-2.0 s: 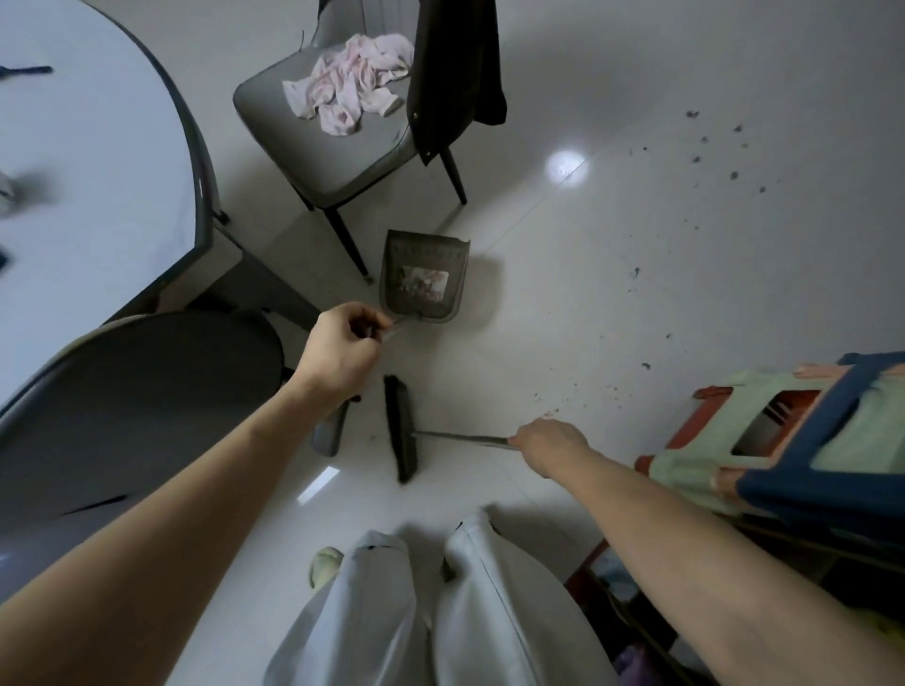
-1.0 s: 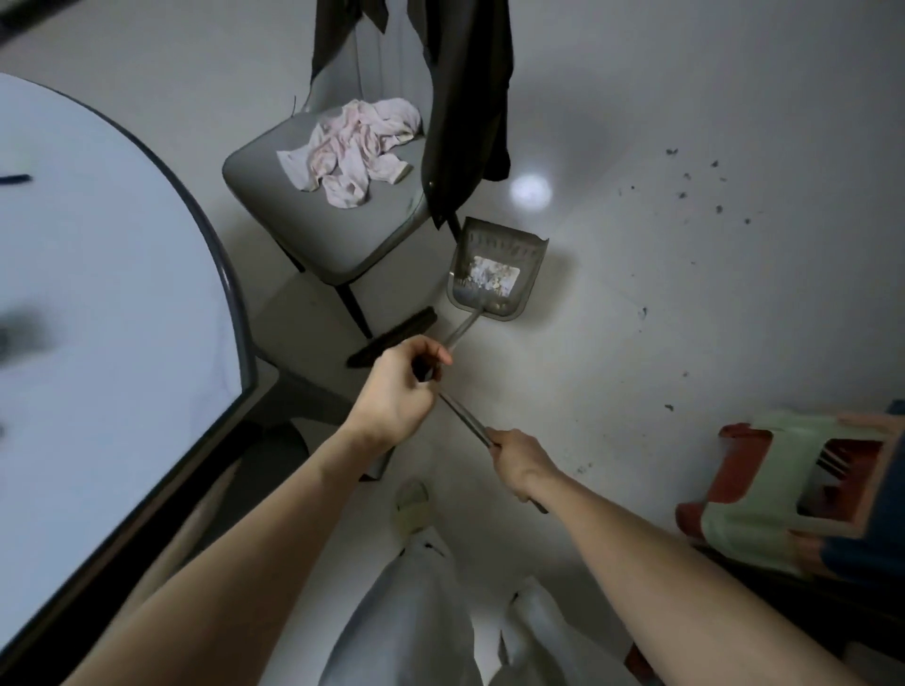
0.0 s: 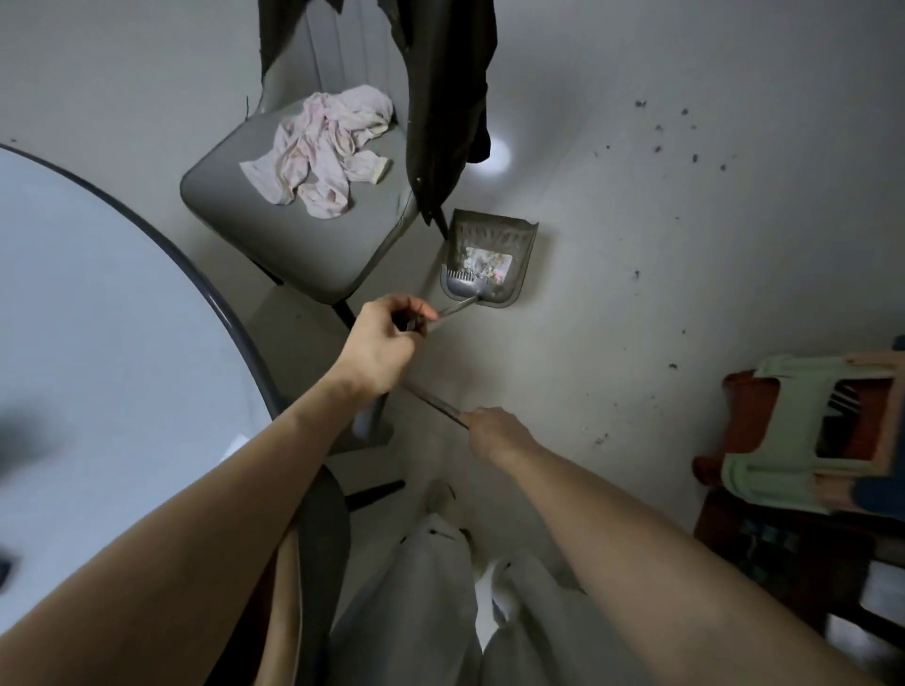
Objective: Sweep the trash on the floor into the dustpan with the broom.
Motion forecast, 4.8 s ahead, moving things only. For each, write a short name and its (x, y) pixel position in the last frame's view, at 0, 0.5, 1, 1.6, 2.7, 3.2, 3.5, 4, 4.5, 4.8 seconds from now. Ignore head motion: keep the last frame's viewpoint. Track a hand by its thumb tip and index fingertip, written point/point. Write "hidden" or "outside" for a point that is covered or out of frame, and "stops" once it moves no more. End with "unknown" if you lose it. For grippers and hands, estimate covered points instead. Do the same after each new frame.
gray long-handled dustpan: (486, 263) (523, 267) (580, 287) (709, 369) (843, 482) (797, 237) (771, 194) outside outside outside
black broom with metal handle: (433, 402) (526, 384) (554, 419) (709, 514) (754, 665) (741, 382) (730, 309) (807, 532) outside (846, 580)
left hand: (405, 338)/(433, 323) (461, 312)/(492, 301) (514, 323)/(546, 316) (650, 386)/(692, 395) (782, 454)/(830, 473) (730, 256)/(772, 260) (726, 233)/(765, 236) (847, 312)/(887, 326) outside (903, 348)/outside
right hand: (471, 427)/(465, 429) (626, 460)/(612, 451) (668, 486)/(656, 487) (738, 657)/(725, 658) (681, 670)/(692, 669) (677, 375)/(697, 367) (717, 370)/(732, 359) (793, 584)/(790, 587) (802, 676)/(785, 666) (787, 554)/(792, 551)

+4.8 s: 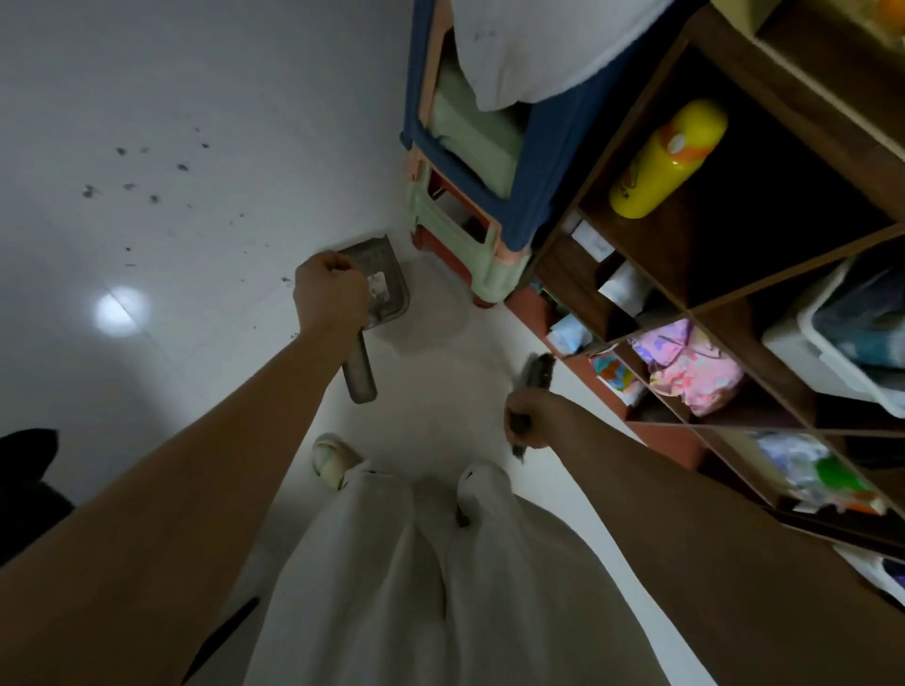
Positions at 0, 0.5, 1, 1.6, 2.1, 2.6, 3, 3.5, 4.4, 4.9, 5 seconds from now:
gray long-handled dustpan: (379, 280) (147, 220) (35, 193) (47, 163) outside outside outside outside (16, 263) (12, 242) (25, 232)
black broom with metal handle: (534, 383) (305, 292) (243, 240) (188, 220) (222, 180) (100, 195) (120, 292) (197, 321) (138, 229) (251, 259) (242, 244)
left hand: (340, 291)/(364, 273) (120, 244)/(137, 223) (20, 219)/(28, 200) (29, 195)/(35, 167) outside outside outside outside (28, 301)/(9, 274) (34, 261)/(31, 248) (39, 250)/(37, 236)
right hand: (507, 414)/(503, 417) (301, 344)/(285, 339) (276, 283)/(266, 288) (244, 249)/(229, 249) (245, 236)/(225, 226) (192, 221)/(193, 228) (201, 210)/(203, 199) (248, 232)/(262, 216) (167, 145)/(176, 159) (242, 151)/(255, 163) (240, 135)/(253, 148)

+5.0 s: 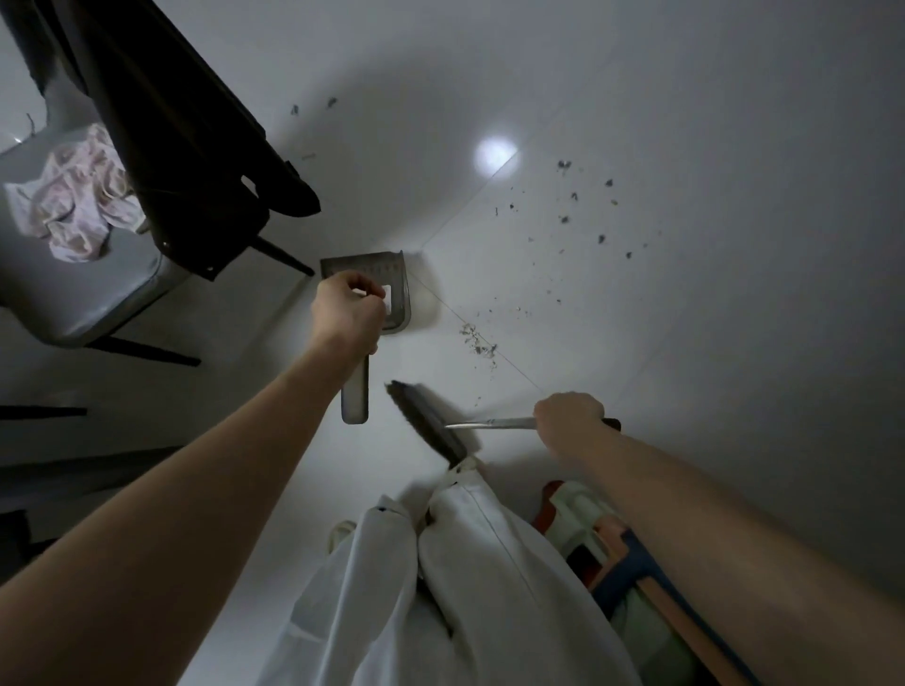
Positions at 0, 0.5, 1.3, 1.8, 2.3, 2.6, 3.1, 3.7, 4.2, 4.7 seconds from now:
gray long-handled dustpan: (385, 290) (389, 315) (107, 531) (96, 499) (127, 508) (167, 561) (110, 589) (29, 572) (85, 585) (211, 573)
black broom with metal handle: (441, 426) (491, 351) (198, 422) (154, 320) (183, 327) (228, 395) (39, 413) outside (90, 418) (262, 384)
left hand: (367, 307)/(383, 299) (356, 326)/(377, 316) (64, 515)/(76, 506) (112, 405)/(102, 399) (187, 405)/(178, 403) (162, 461)/(163, 461) (59, 504)/(61, 499) outside/(8, 452) (51, 498)/(50, 486) (211, 454)/(202, 456)
right hand: (558, 421)/(553, 424) (574, 410)/(565, 404) (286, 449)/(290, 449) (268, 326)/(274, 326) (285, 305)/(285, 317) (313, 352)/(319, 362) (127, 375)/(135, 382) (72, 385)/(67, 389) (158, 404)/(143, 417) (319, 324)/(324, 337)

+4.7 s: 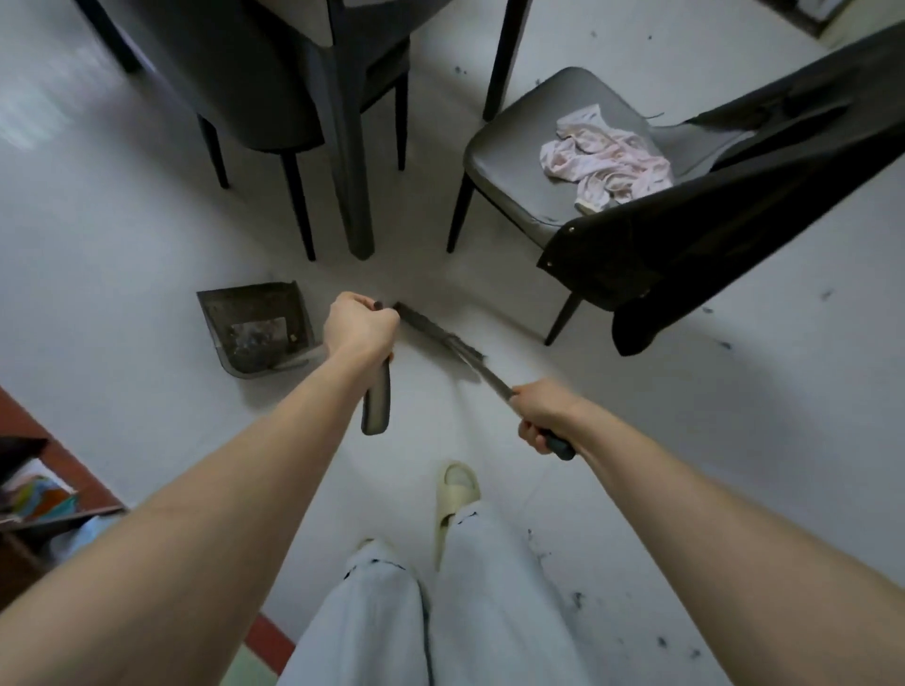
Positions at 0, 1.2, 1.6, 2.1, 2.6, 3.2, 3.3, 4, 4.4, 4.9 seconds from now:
gray long-handled dustpan: (260, 332) (313, 283) (310, 273) (279, 358) (214, 384) (273, 413) (312, 440) outside outside (774, 684)
black broom with metal handle: (454, 347) (505, 239) (512, 267) (462, 377) (358, 327) (455, 459) (485, 501) outside outside outside
small dark trash crumbs: (580, 601) (580, 601) (580, 601) (580, 601) (580, 601) (580, 601) (580, 601) outside outside outside
left hand: (384, 315)/(380, 305) (451, 291)/(440, 281) (418, 296)/(407, 288) (375, 329)/(385, 339) (305, 338)/(305, 348) (374, 385)/(376, 401) (411, 412)/(420, 431) outside outside (791, 621)/(819, 652)
right hand: (528, 403)/(510, 403) (502, 297)/(502, 291) (537, 352)/(534, 335) (533, 453)/(518, 470) (444, 383)/(431, 378) (558, 569)/(549, 550) (583, 616)/(574, 607) outside outside outside

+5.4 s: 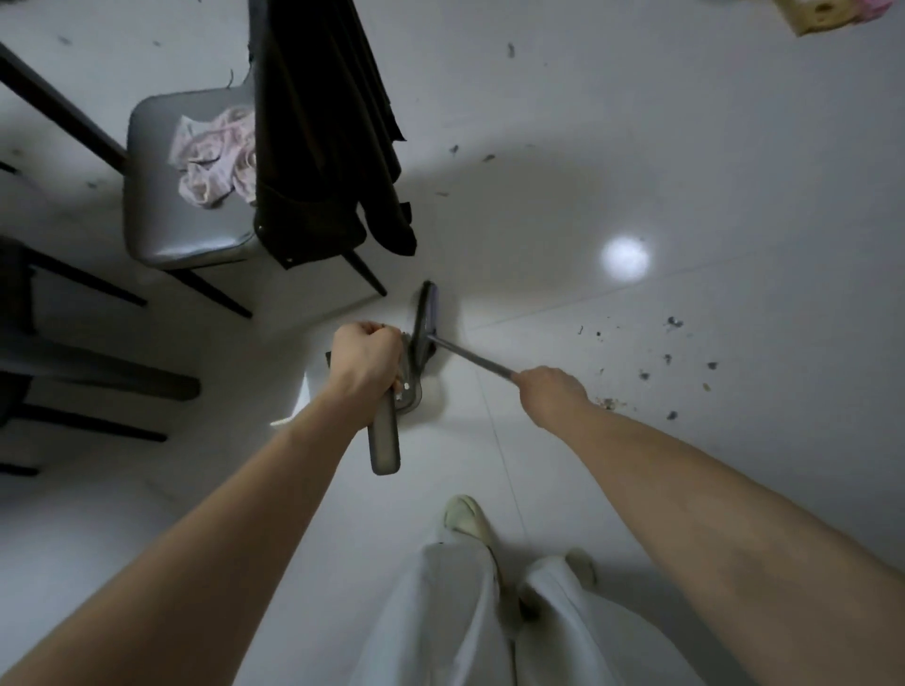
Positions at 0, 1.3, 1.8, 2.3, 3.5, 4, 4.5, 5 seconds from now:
gray long-handled dustpan: (402, 385) (795, 293) (805, 308) (814, 543) outside (839, 156) (809, 102) outside
black broom with metal handle: (430, 335) (789, 332) (830, 467) outside (738, 331) (743, 331) (797, 285) outside
small dark trash crumbs: (643, 378) (643, 378) (643, 378) (643, 378) (633, 365) (641, 353) stops
left hand: (383, 352)/(400, 345) (821, 239)/(851, 244) (871, 291)/(879, 302) (814, 527)/(817, 547) (866, 247)/(886, 252) (821, 158)/(848, 159) (841, 175)/(833, 164) outside
right hand: (539, 383)/(522, 377) (847, 487)/(834, 485) (728, 522)/(708, 520) outside (679, 366)/(666, 356) (669, 342)/(680, 327) (718, 317)/(703, 312) (811, 422)/(812, 412)

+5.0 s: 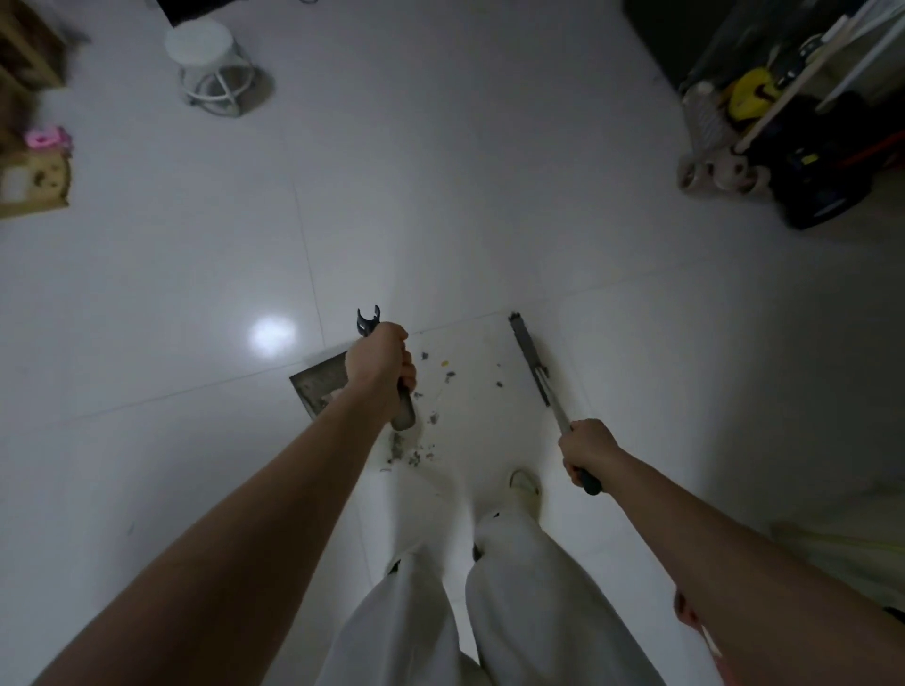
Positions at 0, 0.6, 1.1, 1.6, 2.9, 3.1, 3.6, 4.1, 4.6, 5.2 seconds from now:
gray long-handled dustpan: (328, 386) (581, 226) (605, 210) (544, 220) (331, 334) (295, 358) (311, 381) (379, 245) (472, 140) (430, 141)
black broom with metal handle: (536, 368) (672, 275) (617, 297) (574, 281) (444, 382) (459, 378) (390, 418) (499, 257) (591, 177) (508, 212)
small dark trash crumbs: (424, 420) (424, 420) (424, 420) (424, 420) (424, 420) (424, 420) (388, 433) stops
left hand: (404, 346)/(391, 346) (570, 236)/(579, 232) (585, 210)/(592, 204) (540, 235)/(550, 230) (328, 332)/(327, 330) (301, 353)/(292, 354) (297, 342)/(292, 343) (377, 223)/(376, 220) (479, 158)/(484, 157) (414, 157)/(415, 153)
right hand: (568, 457)/(563, 461) (677, 347)/(683, 347) (682, 351)/(671, 355) (622, 344)/(615, 346) (492, 461)/(486, 472) (489, 455)/(485, 461) (459, 468)/(449, 476) (522, 306)/(520, 303) (607, 234)/(601, 226) (535, 264)/(532, 256)

